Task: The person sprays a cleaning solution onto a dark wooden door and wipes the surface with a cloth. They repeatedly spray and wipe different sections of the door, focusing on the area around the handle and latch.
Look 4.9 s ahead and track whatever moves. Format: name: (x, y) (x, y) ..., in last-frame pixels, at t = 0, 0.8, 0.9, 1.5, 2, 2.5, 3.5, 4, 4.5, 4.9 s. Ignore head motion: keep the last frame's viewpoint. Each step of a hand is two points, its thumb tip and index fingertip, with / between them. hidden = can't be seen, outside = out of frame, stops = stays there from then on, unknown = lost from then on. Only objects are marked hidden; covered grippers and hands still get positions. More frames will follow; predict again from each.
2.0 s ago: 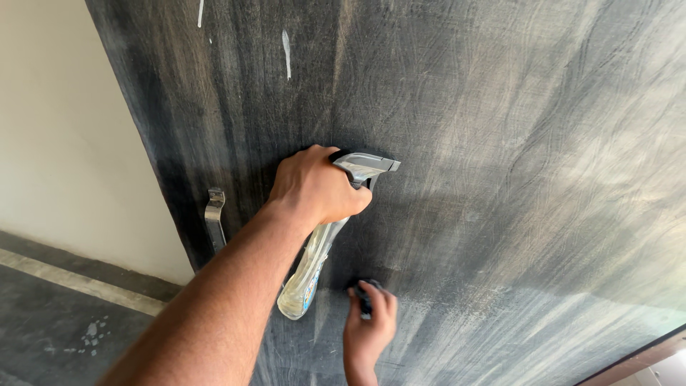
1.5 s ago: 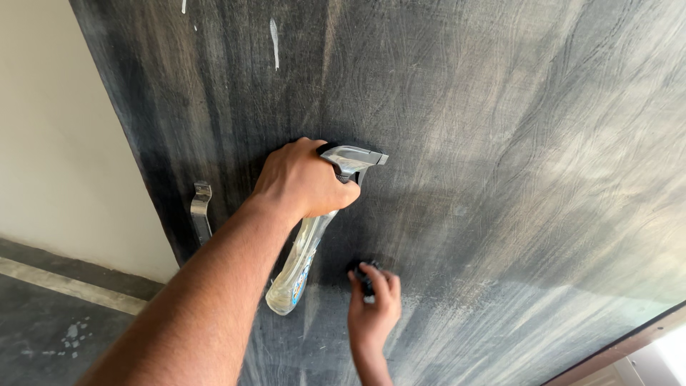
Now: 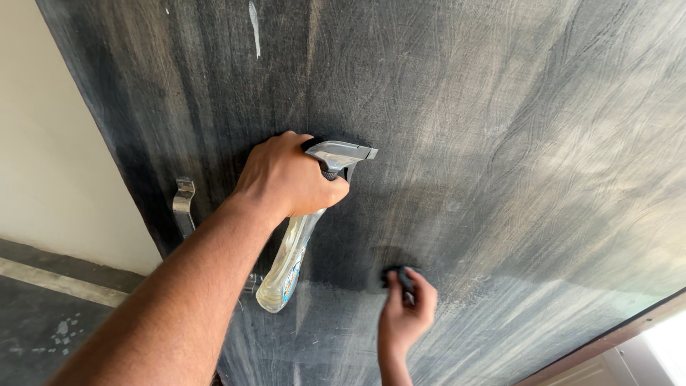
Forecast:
clear spray bottle with black trigger: (299, 231) (298, 236) (297, 236) (298, 232) (292, 232) (324, 245) (386, 254) stops
small dark cloth: (401, 281) (366, 254) (390, 245) (436, 271) (434, 262) (443, 264) (440, 293) (431, 300) (440, 299) (445, 296)
left hand: (330, 182)/(318, 190) (330, 182)/(319, 191) (328, 183)/(316, 194) (325, 182)/(311, 194) (321, 183)/(304, 194) (372, 208)/(349, 210) (408, 241)/(447, 184) stops
right hand: (393, 277)/(406, 273) (359, 248)/(370, 242) (382, 242)/(395, 236) (431, 264)/(443, 259) (425, 252)/(440, 252) (437, 256)/(449, 254) (432, 286)/(445, 283) (422, 293)/(433, 289) (434, 292)/(444, 288) (437, 289)/(451, 286)

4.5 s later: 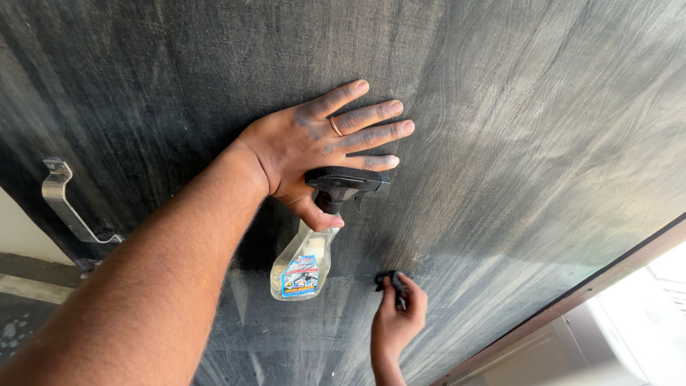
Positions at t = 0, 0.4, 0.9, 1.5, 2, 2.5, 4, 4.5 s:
small dark cloth: (392, 285) (398, 282) (371, 285) (385, 277) (400, 273) (410, 276) (410, 285) (405, 289)
right hand: (387, 278)/(397, 273) (390, 275)/(403, 271) (364, 278)/(377, 276) (385, 272)/(395, 265) (399, 266)/(409, 260) (409, 271)/(417, 266) (409, 277)/(418, 274) (407, 285)/(416, 281)

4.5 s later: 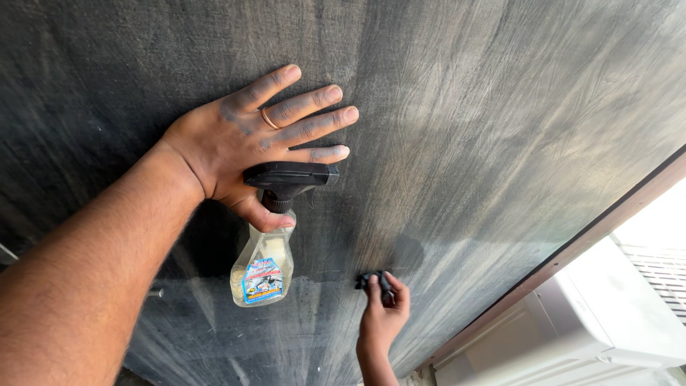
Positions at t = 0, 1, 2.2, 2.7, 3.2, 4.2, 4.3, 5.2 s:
clear spray bottle with black trigger: (269, 238) (266, 242) (268, 242) (270, 242) (277, 257) (399, 247) stops
small dark cloth: (375, 283) (394, 265) (445, 253) (446, 258) (453, 273) (426, 286) (409, 286) (411, 288)
left hand: (287, 230)/(341, 143) (286, 236)/(342, 149) (288, 235)/(342, 148) (287, 236)/(341, 152) (309, 237)/(362, 154) (424, 230)/(475, 167) (426, 232)/(473, 167) (418, 235)/(465, 158)
right hand: (377, 278)/(386, 274) (395, 259)/(402, 252) (446, 250)/(454, 245) (446, 253)/(454, 249) (453, 265)/(462, 263) (421, 280)/(432, 275) (406, 281)/(418, 277) (408, 282)/(420, 278)

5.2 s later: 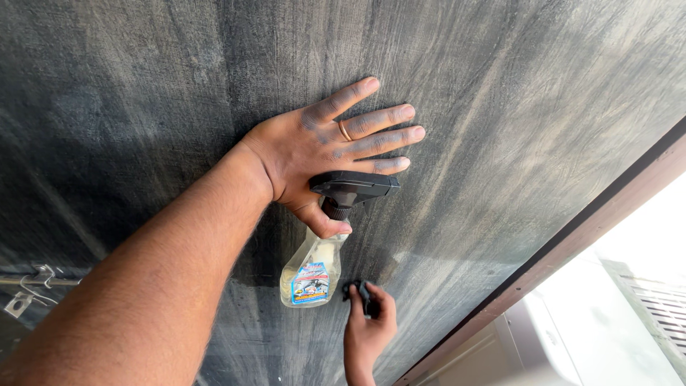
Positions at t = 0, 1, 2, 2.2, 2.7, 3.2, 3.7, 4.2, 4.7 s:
clear spray bottle with black trigger: (322, 244) (323, 243) (322, 247) (321, 248) (321, 249) (323, 250) (327, 253) (335, 255) (351, 358)
small dark cloth: (361, 295) (389, 286) (399, 266) (420, 274) (410, 280) (397, 282) (385, 273) (390, 283) (393, 301)
left hand: (345, 235)/(398, 157) (345, 233)/(398, 158) (347, 238)/(399, 162) (347, 240)/(399, 165) (347, 241)/(399, 166) (350, 240)/(401, 164) (354, 250)/(404, 172) (362, 239)/(388, 196) (369, 312)/(369, 303)
right hand: (358, 287)/(372, 284) (387, 282)/(397, 279) (397, 264)/(407, 259) (419, 267)/(429, 263) (411, 272)/(422, 270) (395, 270)/(407, 267) (384, 267)/(395, 264) (390, 273)/(401, 273) (392, 297)/(400, 293)

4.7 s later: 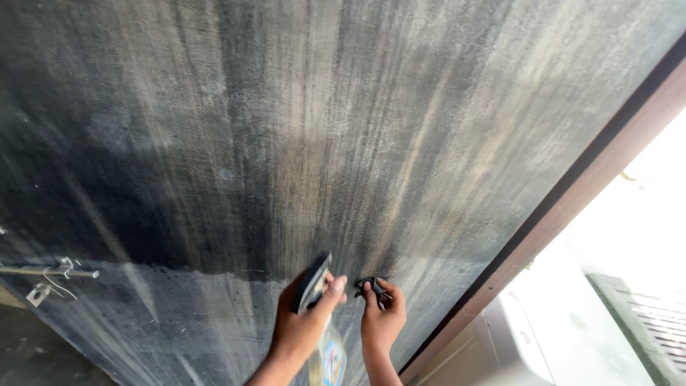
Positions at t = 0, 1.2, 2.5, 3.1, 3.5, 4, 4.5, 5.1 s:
clear spray bottle with black trigger: (324, 327) (322, 225) (349, 221) (350, 219) (348, 218) stops
small dark cloth: (371, 288) (412, 269) (397, 266) (415, 266) (431, 259) (465, 263) (471, 269) (457, 278)
left hand: (340, 287)/(341, 281) (370, 187)/(358, 191) (385, 173)/(371, 173) (381, 173)/(368, 174) (378, 171)/(364, 173) stops
right hand: (370, 284)/(378, 281) (408, 265)/(421, 260) (392, 269)/(400, 260) (409, 260)/(419, 252) (430, 255)/(439, 249) (463, 258)/(473, 253) (470, 263)/(478, 259) (455, 271)/(463, 266)

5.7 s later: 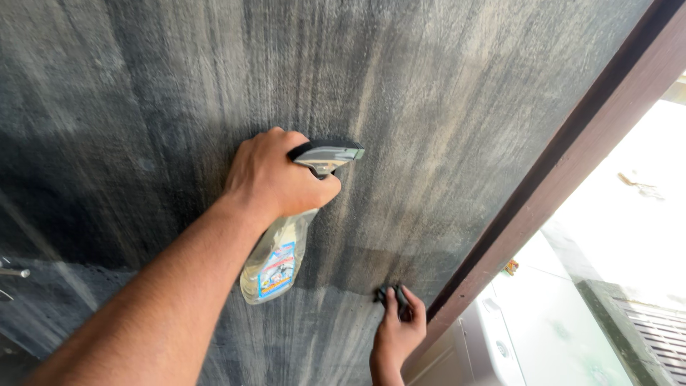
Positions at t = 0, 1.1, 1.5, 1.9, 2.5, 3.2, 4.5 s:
clear spray bottle with black trigger: (290, 225) (295, 217) (291, 219) (288, 224) (286, 228) (287, 226) (309, 296)
small dark cloth: (392, 298) (387, 289) (380, 296) (390, 312) (384, 305) (412, 307) (404, 318)
left hand: (325, 175)/(313, 176) (322, 170)/(307, 173) (320, 170)/(309, 173) (321, 174)/(307, 180) (320, 175)/(308, 179) (319, 180)/(305, 178) (331, 270)/(334, 249)
right hand: (394, 292)/(404, 288) (386, 287)/(393, 282) (383, 295)/(390, 292) (392, 302)/(400, 301) (385, 303)/(393, 297) (412, 305)/(420, 300) (397, 313)/(404, 309)

